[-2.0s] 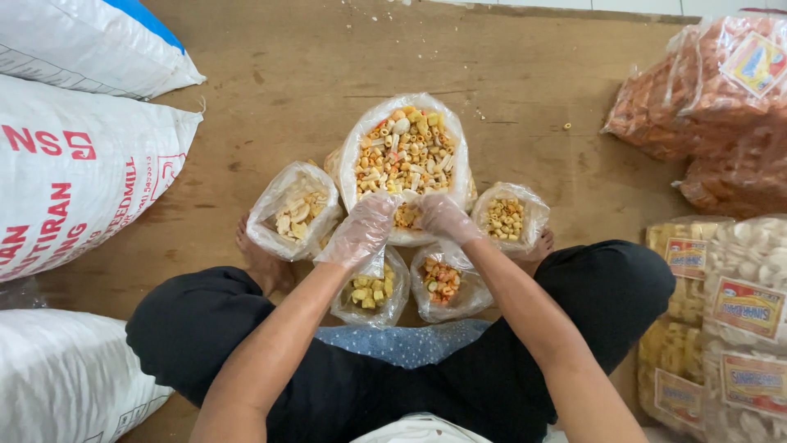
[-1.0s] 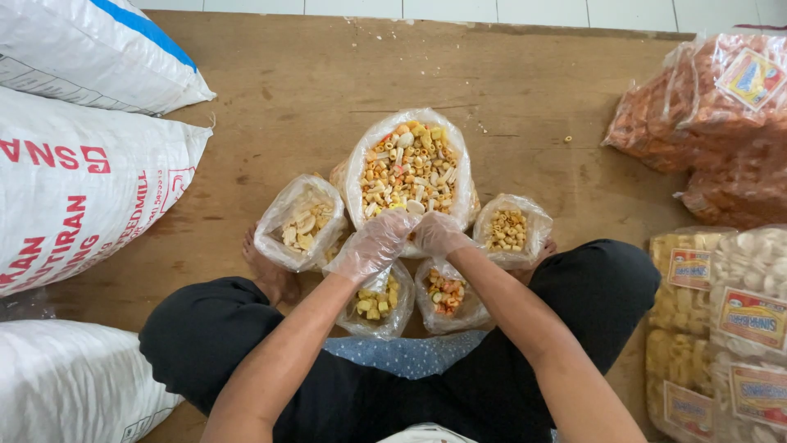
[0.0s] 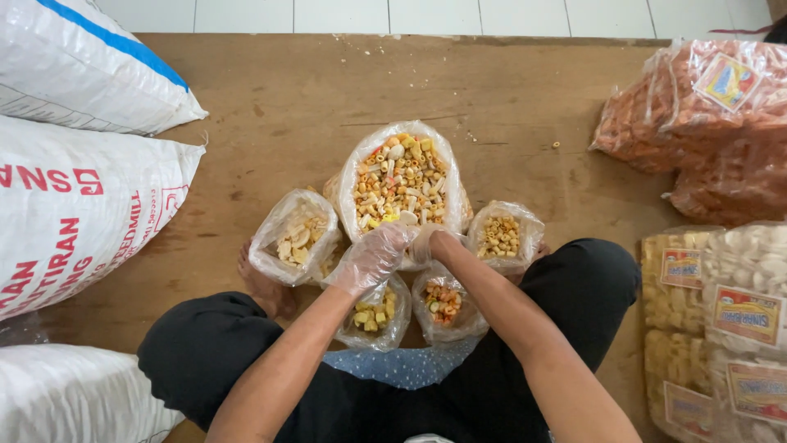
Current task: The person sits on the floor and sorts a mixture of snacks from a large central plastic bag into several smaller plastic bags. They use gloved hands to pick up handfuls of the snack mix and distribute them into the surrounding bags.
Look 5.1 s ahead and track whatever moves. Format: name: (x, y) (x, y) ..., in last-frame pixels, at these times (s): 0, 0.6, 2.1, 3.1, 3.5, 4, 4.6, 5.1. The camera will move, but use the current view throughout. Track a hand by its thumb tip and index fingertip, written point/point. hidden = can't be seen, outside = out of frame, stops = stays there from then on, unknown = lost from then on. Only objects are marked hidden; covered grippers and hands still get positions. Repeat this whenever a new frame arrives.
left hand: (396, 242)/(392, 243) (410, 248)/(407, 243) (413, 216)/(425, 214) (405, 203)/(407, 209) (408, 214)/(410, 209) (417, 216)/(418, 221) (428, 215)/(424, 224) (414, 205)/(423, 204)
right hand: (426, 240)/(431, 247) (422, 247)/(426, 250) (393, 241)/(389, 227) (408, 221)/(406, 211) (468, 215)/(465, 210) (427, 222)/(420, 206) (431, 234)/(424, 221) (493, 222)/(496, 200)

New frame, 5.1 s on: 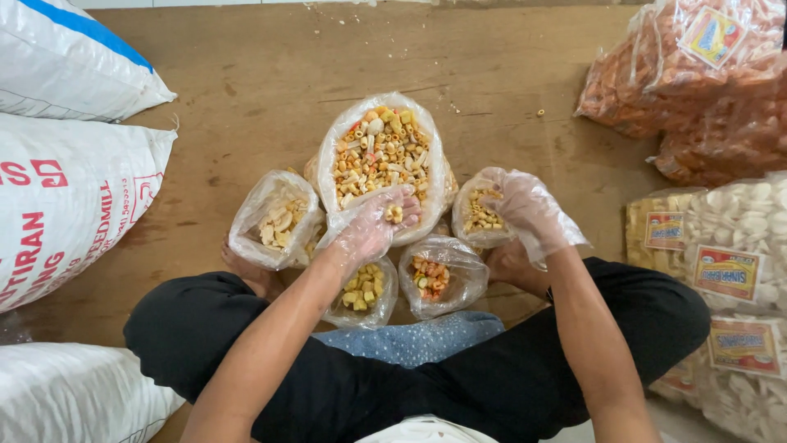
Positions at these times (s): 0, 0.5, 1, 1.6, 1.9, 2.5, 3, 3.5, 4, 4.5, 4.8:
handful of small ring snacks: (393, 214) (406, 212) (410, 208) (392, 214) (390, 216) hidden hidden hidden hidden hidden hidden
left hand: (400, 194)/(410, 192) (397, 220)/(405, 217) (405, 214)/(409, 208) (397, 210)/(398, 197) (393, 205)/(392, 192) (407, 234)/(407, 222) (383, 222)/(397, 213) (397, 214)/(406, 215) (414, 213)/(417, 219) (385, 211)/(380, 203) (387, 209)/(390, 210)
right hand: (484, 207)/(486, 184) (407, 239)/(402, 223) (407, 219)/(401, 208) (450, 206)/(449, 199) (492, 206)/(498, 185) (392, 228)/(390, 214) (447, 213)/(435, 203) (440, 213)/(431, 191) (403, 234)/(399, 222) (456, 179)/(458, 115) (482, 188)/(467, 184)

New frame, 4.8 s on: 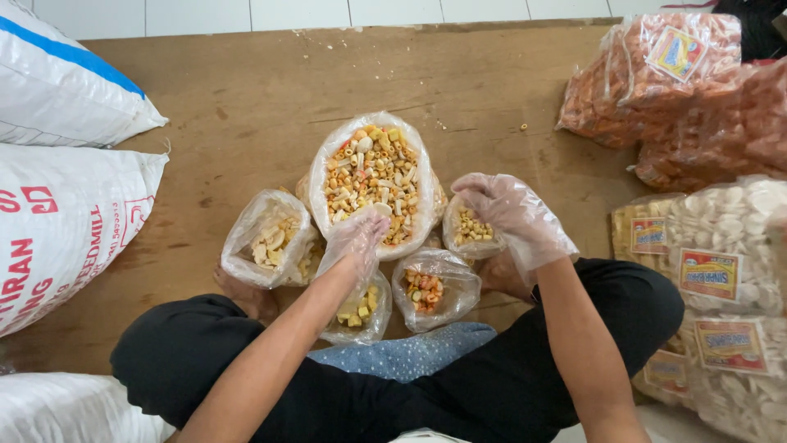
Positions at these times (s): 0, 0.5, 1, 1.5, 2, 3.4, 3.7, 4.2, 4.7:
left hand: (377, 218)/(380, 220) (371, 225)/(382, 222) (413, 226)/(410, 220) (410, 231)/(405, 220) (396, 228)/(391, 214) (365, 244)/(363, 243) (369, 249)/(365, 240) (365, 247)/(364, 229) (363, 242)/(361, 231)
right hand: (467, 195)/(453, 191) (453, 220)/(449, 203) (406, 244)/(396, 226) (440, 236)/(431, 221) (482, 212)/(477, 204) (371, 226)/(377, 226) (374, 232)/(371, 221) (377, 231)/(376, 226) (383, 237)/(386, 239)

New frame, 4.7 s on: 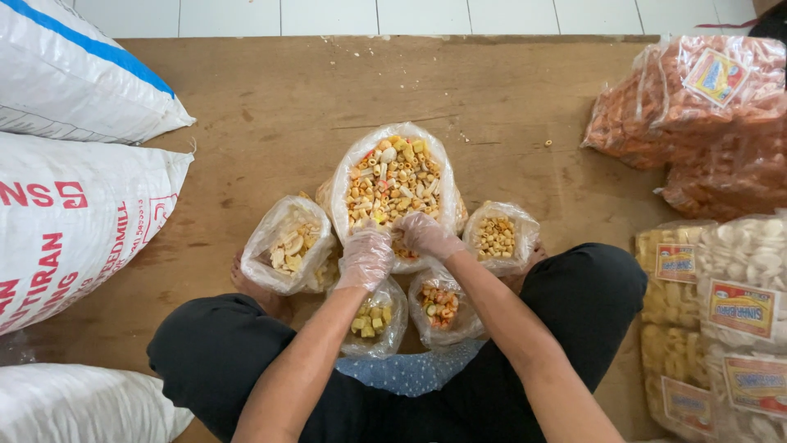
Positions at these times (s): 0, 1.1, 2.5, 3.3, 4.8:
left hand: (380, 246)/(378, 235) (408, 229)/(393, 220) (384, 216)/(382, 215) (363, 206)/(372, 212) (420, 234)/(407, 211)
right hand: (400, 242)/(403, 244) (405, 237)/(404, 233) (424, 198)/(414, 181) (396, 205)/(400, 189) (390, 210)/(396, 202)

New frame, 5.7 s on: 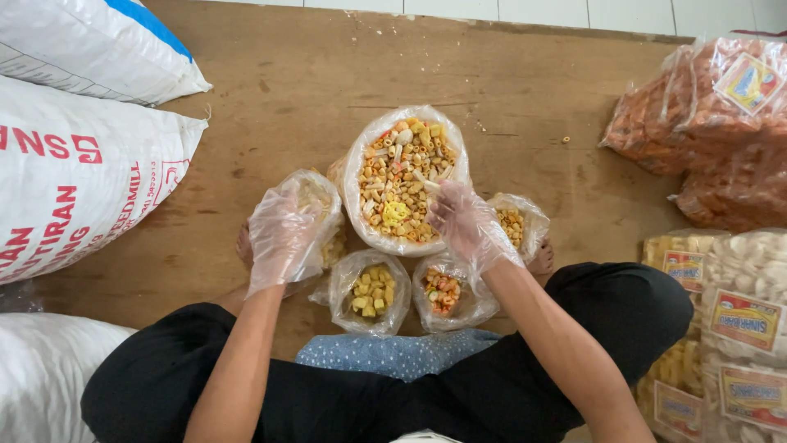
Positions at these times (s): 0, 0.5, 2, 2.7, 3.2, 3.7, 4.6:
round white cracker: (428, 185) (411, 218) hidden hidden hidden hidden hidden
left hand: (357, 217)/(342, 199) (415, 236)/(406, 229) (318, 220)/(317, 219) (373, 194)/(370, 199) (369, 171)/(368, 169) (362, 177)/(356, 187) (413, 178)/(410, 148)
right hand: (439, 186)/(437, 182) (416, 208)/(415, 209) (450, 196)/(445, 189) (430, 221)/(421, 203) (415, 231)/(414, 226) (423, 213)/(417, 204) (434, 186)/(436, 175)

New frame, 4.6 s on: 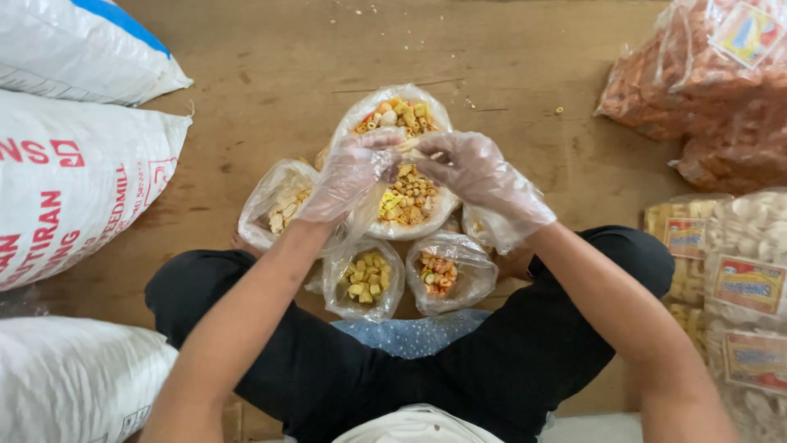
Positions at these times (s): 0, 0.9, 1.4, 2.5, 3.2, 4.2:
pale flat cracker: (407, 148) (425, 159) (415, 170) (441, 169) (402, 203) hidden
left hand: (398, 159)/(392, 128) (328, 174)/(331, 167) (405, 200)/(416, 191) (337, 183)/(341, 175) (398, 207)/(386, 222) (373, 232)/(361, 232)
right hand: (418, 165)/(419, 154) (420, 166)/(421, 160) (417, 172)/(407, 167) (448, 172)/(436, 165) (405, 204)/(407, 198) (446, 192)/(441, 193)

